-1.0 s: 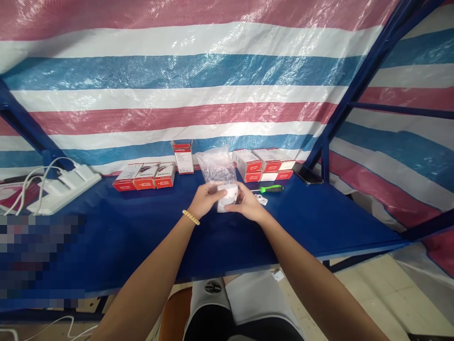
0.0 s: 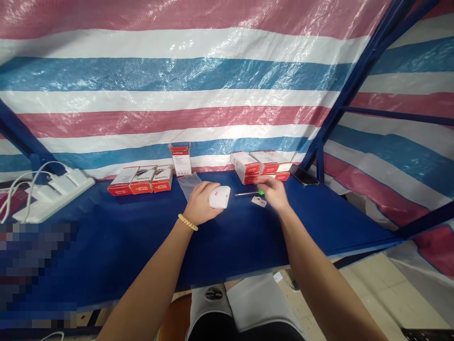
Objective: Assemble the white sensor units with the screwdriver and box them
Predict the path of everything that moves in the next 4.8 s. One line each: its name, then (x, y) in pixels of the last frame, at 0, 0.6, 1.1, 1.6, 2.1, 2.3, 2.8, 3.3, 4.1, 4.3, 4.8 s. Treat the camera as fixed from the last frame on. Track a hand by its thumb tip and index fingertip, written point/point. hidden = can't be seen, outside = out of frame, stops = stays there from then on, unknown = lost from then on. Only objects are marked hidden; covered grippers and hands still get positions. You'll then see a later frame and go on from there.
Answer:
white sensor unit with red circuit board: (219, 197) (206, 192) (210, 193) (209, 193) (210, 193) stops
green and black screwdriver: (260, 191) (250, 178) (251, 181) (251, 181) (252, 181) (251, 182) stops
left hand: (222, 202)/(221, 184) (212, 198)/(206, 183) (213, 199)/(209, 185) (214, 199)/(208, 186) (211, 200)/(209, 188) stops
right hand: (257, 185)/(253, 178) (258, 174)/(259, 172) (260, 169)/(263, 173) (259, 169)/(263, 174) (260, 177)/(265, 172) (267, 169)/(264, 177) (262, 175)/(261, 174) (263, 174)/(263, 174) (261, 175)/(264, 177) (263, 173)/(262, 177) (266, 171)/(263, 176)

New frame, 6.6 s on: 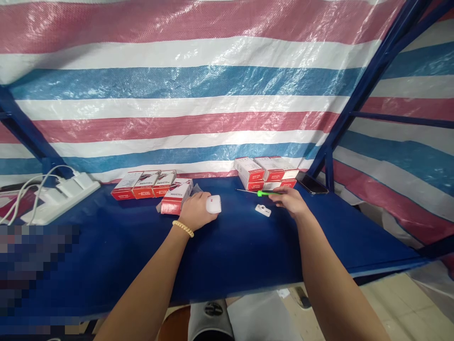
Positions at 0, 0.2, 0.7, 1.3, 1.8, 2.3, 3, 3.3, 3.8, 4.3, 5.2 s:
white sensor unit with red circuit board: (214, 204) (214, 204) (223, 209) (224, 212) (226, 213) (229, 218) (230, 220) stops
white sensor cover: hidden hidden hidden hidden hidden hidden (230, 216) (231, 215) (229, 199) (227, 194) (224, 201)
left hand: (216, 210)/(211, 199) (216, 210)/(212, 199) (222, 213)/(219, 206) (223, 216)/(221, 208) (230, 228)/(223, 209) (233, 232)/(228, 207) (225, 232)/(228, 209) (226, 232)/(229, 211) (222, 203)/(224, 194) (215, 195)/(212, 188) (208, 201)/(213, 196)
right hand: (269, 196)/(272, 191) (271, 202)/(270, 195) (233, 210)/(229, 209) (234, 212)/(233, 214) (241, 213)/(240, 214) (253, 199)/(251, 202) (232, 231)/(226, 212) (232, 228)/(226, 211) (239, 197)/(236, 193) (236, 192)/(240, 189) (234, 207)/(237, 203)

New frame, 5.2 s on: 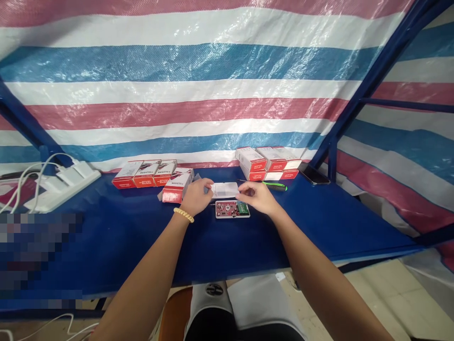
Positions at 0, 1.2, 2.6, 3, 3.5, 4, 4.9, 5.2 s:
green and black screwdriver: (272, 186) (272, 186) (229, 171) (225, 179) (225, 179) (222, 189) (237, 184) (246, 180)
open red and white carton: (177, 187) (177, 187) (177, 187) (177, 187) (177, 187) (177, 187) (171, 175) (180, 155)
left hand: (209, 191)/(213, 186) (222, 207)/(223, 212) (226, 216)/(224, 206) (227, 219)/(224, 209) (226, 218)/(225, 210) (226, 219)/(222, 209) (182, 177)/(149, 167) (186, 152)/(162, 143)
right hand: (235, 196)/(237, 192) (232, 218)/(227, 201) (247, 151)/(245, 142) (244, 154)/(236, 154) (243, 151)/(234, 156) (231, 154)/(228, 174) (243, 153)/(239, 169) (251, 152)/(245, 169)

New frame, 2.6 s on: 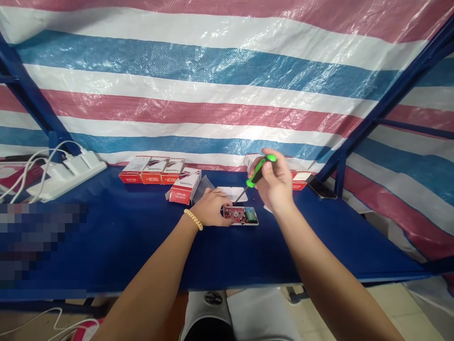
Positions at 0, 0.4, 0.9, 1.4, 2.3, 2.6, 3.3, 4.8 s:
green and black screwdriver: (253, 179) (249, 187) (249, 186) (247, 196) (252, 194) (256, 194) (256, 191) (244, 191)
open red and white carton: (184, 187) (184, 187) (184, 187) (184, 187) (182, 174) (192, 156) (197, 152) (198, 156)
left hand: (234, 222)/(232, 212) (235, 225)/(231, 215) (234, 225)/(232, 216) (233, 226)/(229, 215) (192, 177)/(160, 165) (197, 153)/(175, 141) (206, 154)/(186, 139) (234, 228)/(233, 209)
right hand: (269, 160)/(265, 150) (265, 162)/(255, 161) (265, 159)/(253, 163) (254, 162)/(246, 181) (264, 161)/(256, 177) (272, 161)/(262, 177) (275, 156)/(260, 172) (252, 155)/(248, 166)

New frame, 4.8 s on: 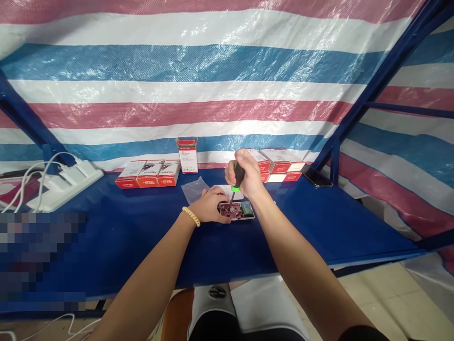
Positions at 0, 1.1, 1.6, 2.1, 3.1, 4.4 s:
left hand: (231, 223)/(229, 205) (233, 221)/(227, 214) (233, 222)/(226, 214) (233, 221)/(226, 213) (233, 221)/(224, 212) (230, 212)/(225, 214)
right hand: (238, 151)/(237, 162) (217, 178)/(226, 176) (219, 176)/(224, 174) (225, 177)/(225, 171) (227, 173)/(229, 172) (223, 174)/(233, 173)

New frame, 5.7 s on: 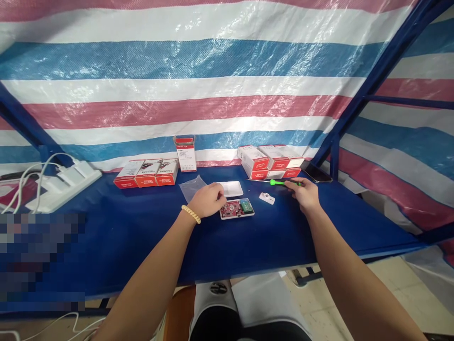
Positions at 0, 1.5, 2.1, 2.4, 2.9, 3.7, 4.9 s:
white sensor unit with red circuit board: (236, 208) (236, 208) (236, 208) (236, 208) (236, 209) (249, 186) (230, 188)
left hand: (221, 196)/(221, 198) (214, 183)/(214, 187) (215, 185)/(209, 192) (219, 201)/(220, 205) (215, 204)/(216, 210) (177, 168)/(178, 167) (232, 195)/(228, 176)
right hand: (284, 181)/(290, 179) (254, 187)/(251, 190) (251, 189)/(248, 190) (244, 194)/(245, 193) (245, 222)/(237, 205) (254, 197)/(250, 181) (232, 190)/(232, 183)

